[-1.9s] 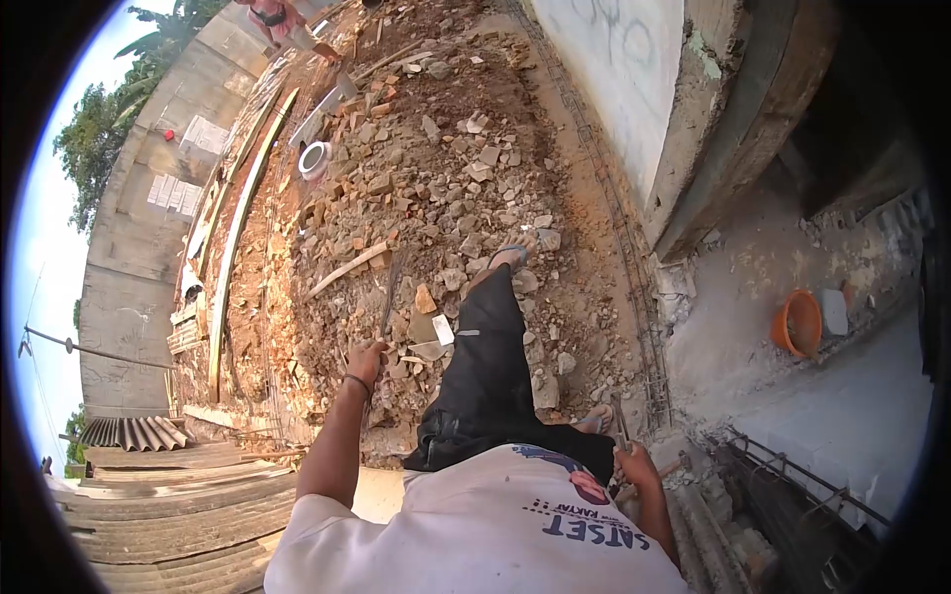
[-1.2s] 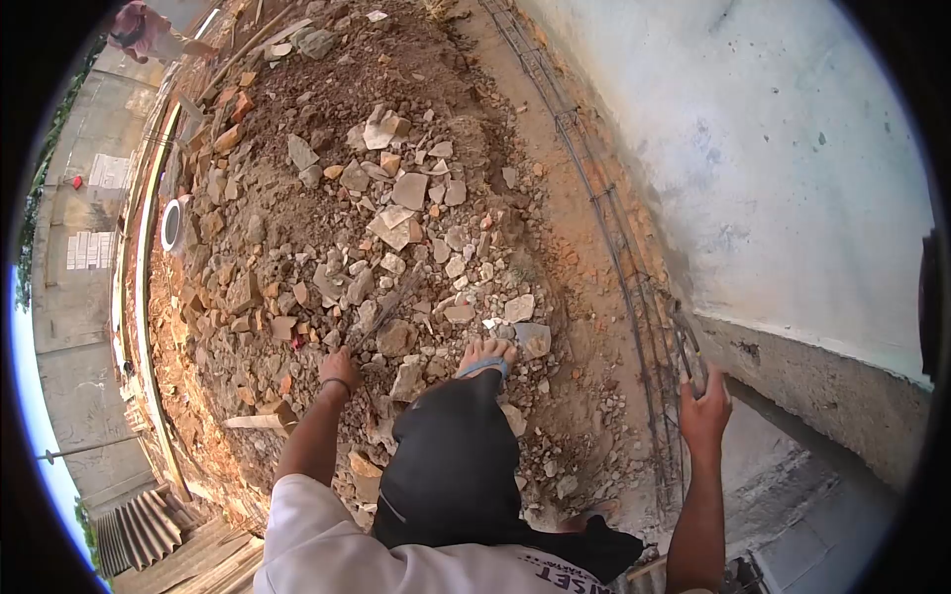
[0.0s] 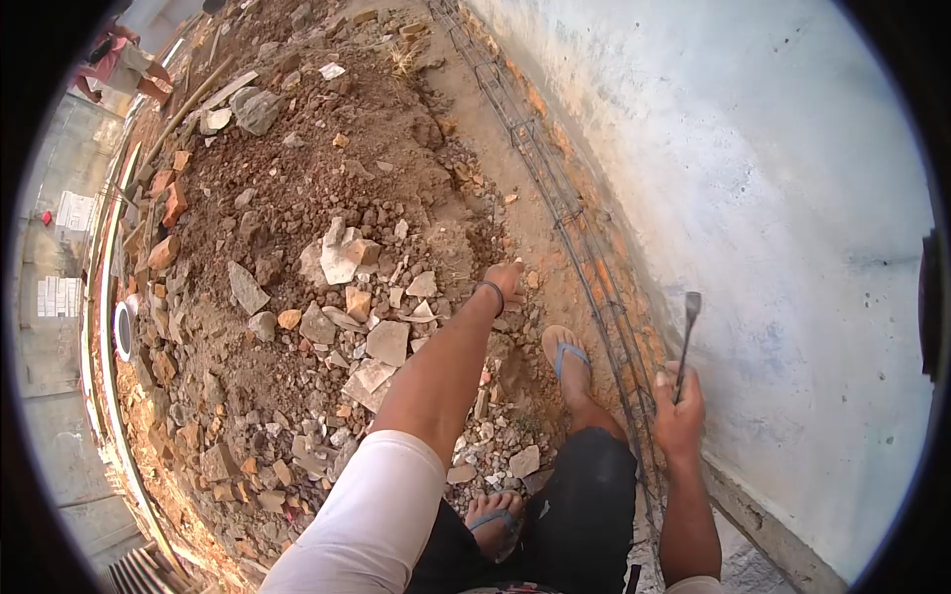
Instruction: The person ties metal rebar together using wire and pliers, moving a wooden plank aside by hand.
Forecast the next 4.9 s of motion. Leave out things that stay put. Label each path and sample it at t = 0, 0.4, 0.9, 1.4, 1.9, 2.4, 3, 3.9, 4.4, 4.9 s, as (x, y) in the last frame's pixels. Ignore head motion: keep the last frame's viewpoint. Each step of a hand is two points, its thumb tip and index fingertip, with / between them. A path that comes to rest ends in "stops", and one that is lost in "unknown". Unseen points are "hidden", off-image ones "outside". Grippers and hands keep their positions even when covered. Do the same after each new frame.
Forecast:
metal pincer pliers: (687, 342) (563, 276) (559, 271) (553, 245) (548, 260) (541, 248) (556, 236) (554, 236) (563, 244) (569, 252)
left hand: (520, 261)/(516, 272) (549, 211)/(538, 210) (573, 215)/(558, 215) stops
right hand: (664, 377)/(671, 369) (554, 296)/(550, 305) (547, 278)/(542, 281) (539, 263)/(539, 269) (537, 277)/(532, 288) (529, 261)/(526, 258) (558, 239)/(548, 242) (552, 242)/(544, 248) (553, 269)/(568, 273) (571, 272)/(568, 285)

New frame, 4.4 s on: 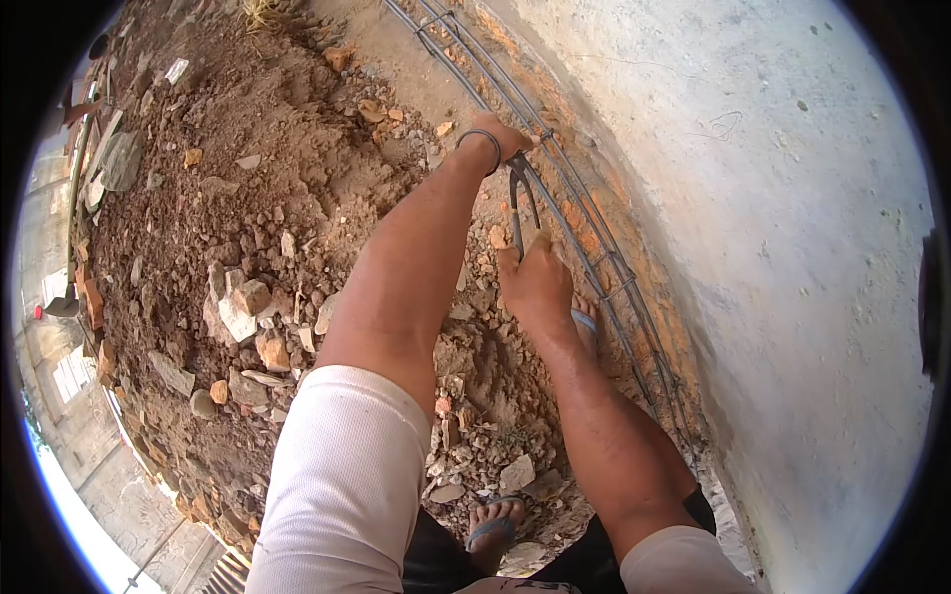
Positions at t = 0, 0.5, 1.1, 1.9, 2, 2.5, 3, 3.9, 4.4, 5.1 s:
metal pincer pliers: (523, 203) (538, 206) (539, 235) (512, 214) (514, 214) (523, 205) (493, 210) (504, 198) (504, 196) (523, 177)
left hand: (534, 142)/(509, 146) (529, 142)/(505, 148) (537, 140)/(496, 131) (536, 144)/(498, 135) (535, 145)/(499, 136) (535, 143)/(497, 131) (536, 140)/(509, 146) stops
right hand: (510, 252)/(538, 248) (544, 241)/(544, 255) (535, 276)/(551, 261) (508, 231)/(497, 245) (507, 230)/(496, 244) (534, 214)/(505, 240) (474, 224)/(469, 234) (497, 220)/(487, 211) (507, 218)/(490, 210) (515, 195)/(511, 222)

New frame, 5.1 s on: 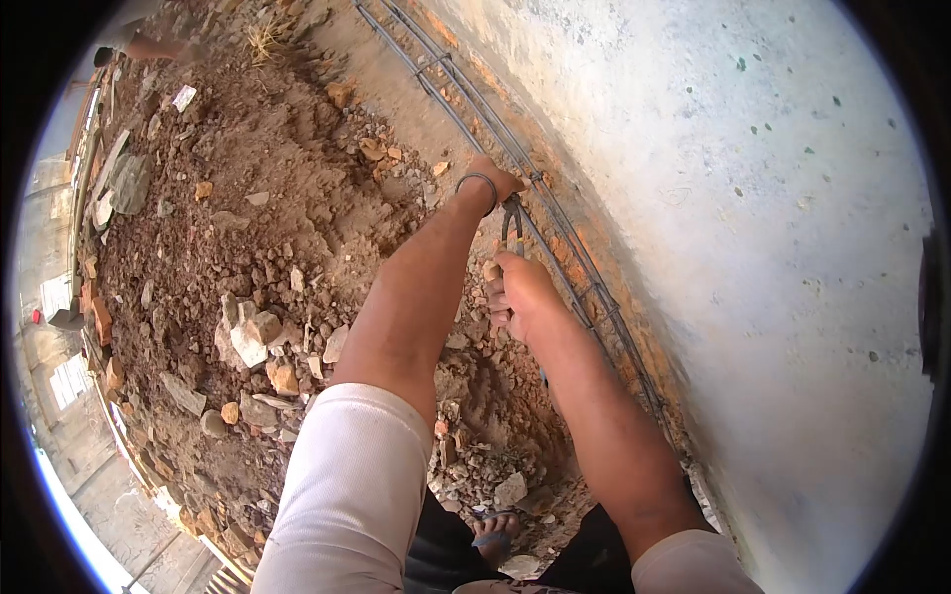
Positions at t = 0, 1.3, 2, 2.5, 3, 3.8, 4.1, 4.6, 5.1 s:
metal pincer pliers: (511, 227) (490, 200) hidden hidden (571, 476) (570, 385) (575, 380) (558, 393) (569, 393)
left hand: (524, 184)/(504, 192) (500, 453)/(485, 436) (481, 466)/(469, 456) (475, 488)/(466, 480) (503, 401)/(478, 393) (607, 326)/(587, 319) (605, 322)/(583, 312) stops
right hand: (504, 243)/(500, 269) (513, 230)/(536, 222) (551, 285)/(561, 264) (514, 280)/(532, 256) (578, 464)/(570, 462) (564, 393)/(551, 396) (568, 396)/(556, 396) (559, 402)/(548, 407) (557, 414)/(546, 409)

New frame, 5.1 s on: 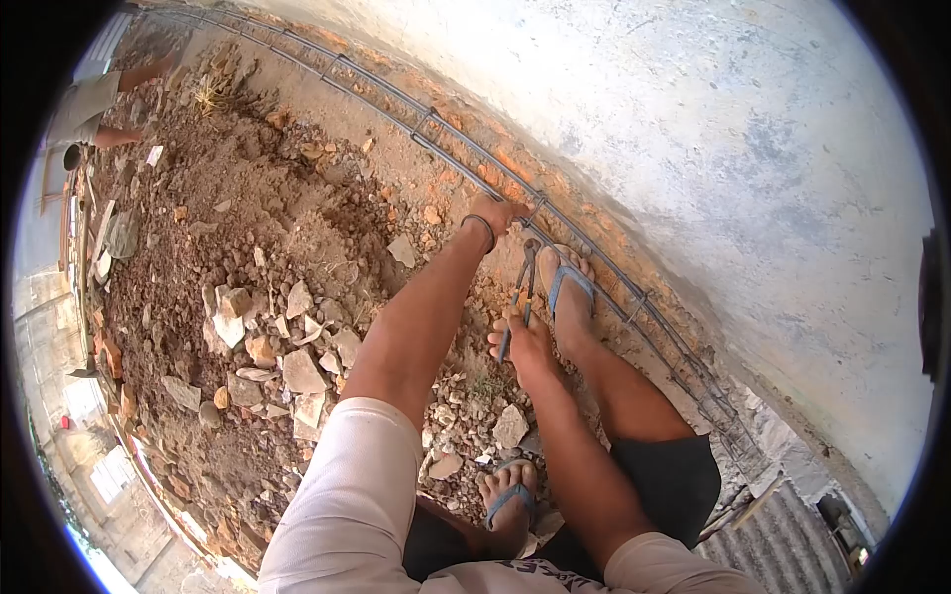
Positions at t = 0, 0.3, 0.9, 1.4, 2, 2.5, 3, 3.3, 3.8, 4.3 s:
metal pincer pliers: (522, 287) (519, 278) (527, 275) (520, 263) (514, 250) (541, 256) (568, 264) (584, 268) hidden hidden
left hand: (530, 206)/(516, 214) (516, 211)/(516, 211) (511, 210)/(506, 205) (512, 209)/(507, 206) (519, 216)/(517, 214) (426, 287)/(418, 267) (485, 474)/(491, 460) (491, 490)/(497, 475) (466, 469)/(467, 451) (501, 434)/(499, 400)
right hand: (514, 310)/(505, 313) (523, 299)/(507, 304) (531, 276)/(531, 291) (529, 272)/(516, 284) (530, 268)/(547, 272) (544, 287)/(546, 278) (552, 286)/(559, 279) (595, 304)/(607, 305) unknown

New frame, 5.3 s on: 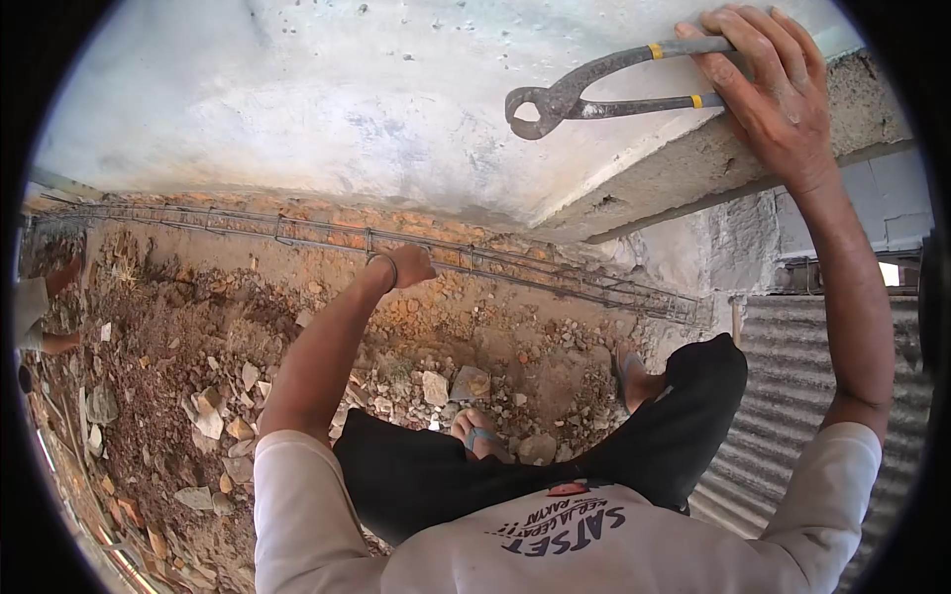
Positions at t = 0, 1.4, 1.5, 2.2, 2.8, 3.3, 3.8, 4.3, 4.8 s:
metal pincer pliers: (609, 86) (639, 119) (642, 129) (532, 270) (504, 304) (499, 304) (488, 294) (497, 323) (493, 308)
left hand: (432, 279)/(423, 273) (471, 266)/(449, 264) (475, 267)/(450, 271) (471, 262)/(450, 267) (472, 261)/(447, 269) (461, 258)/(454, 263) (473, 264)/(441, 269) (473, 258)/(449, 267) (459, 255)/(443, 259)
right hand: (727, 69)/(688, 32) (692, 66)/(671, 34) (712, 67)/(685, 46) (507, 332)/(514, 333) (507, 324)/(508, 337) (500, 318)/(504, 330) (489, 308)/(494, 322) (500, 340)/(504, 352) (500, 326)/(499, 328)

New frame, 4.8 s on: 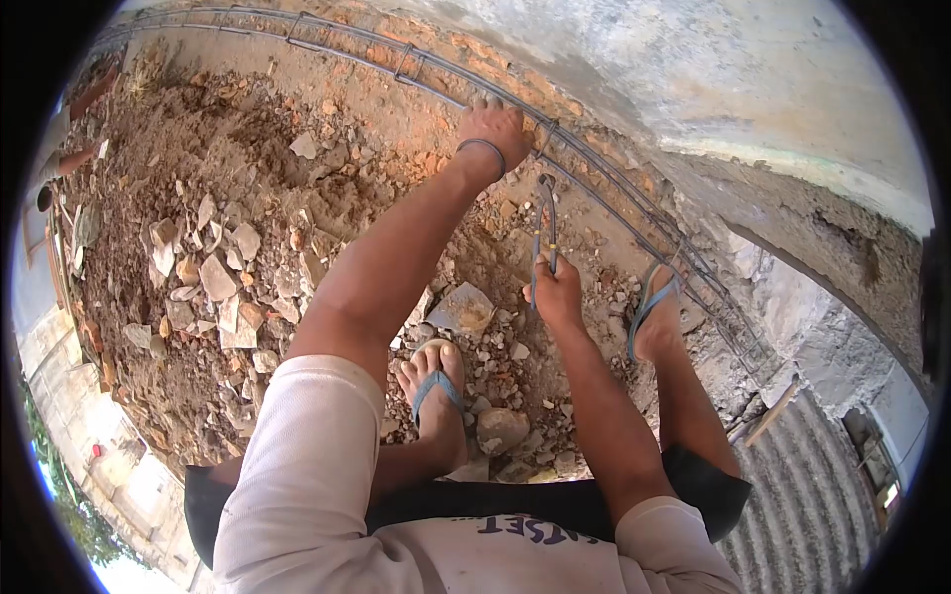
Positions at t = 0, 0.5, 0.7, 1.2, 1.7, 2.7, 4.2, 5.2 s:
metal pincer pliers: (545, 226) (548, 224) (538, 216) (545, 210) (537, 226) (566, 199) (535, 212) (532, 206)
left hand: (529, 129)/(504, 124) (552, 138)/(520, 141) (554, 135)/(514, 140) (559, 129)/(513, 130) (555, 133)/(517, 131) stops
right hand: (541, 257)/(539, 256) (546, 235)/(535, 238) (537, 231)/(524, 234) (545, 207)/(530, 221) (537, 255)/(531, 247) (585, 217)/(572, 226) (534, 231)/(530, 237) (535, 226)/(523, 234)

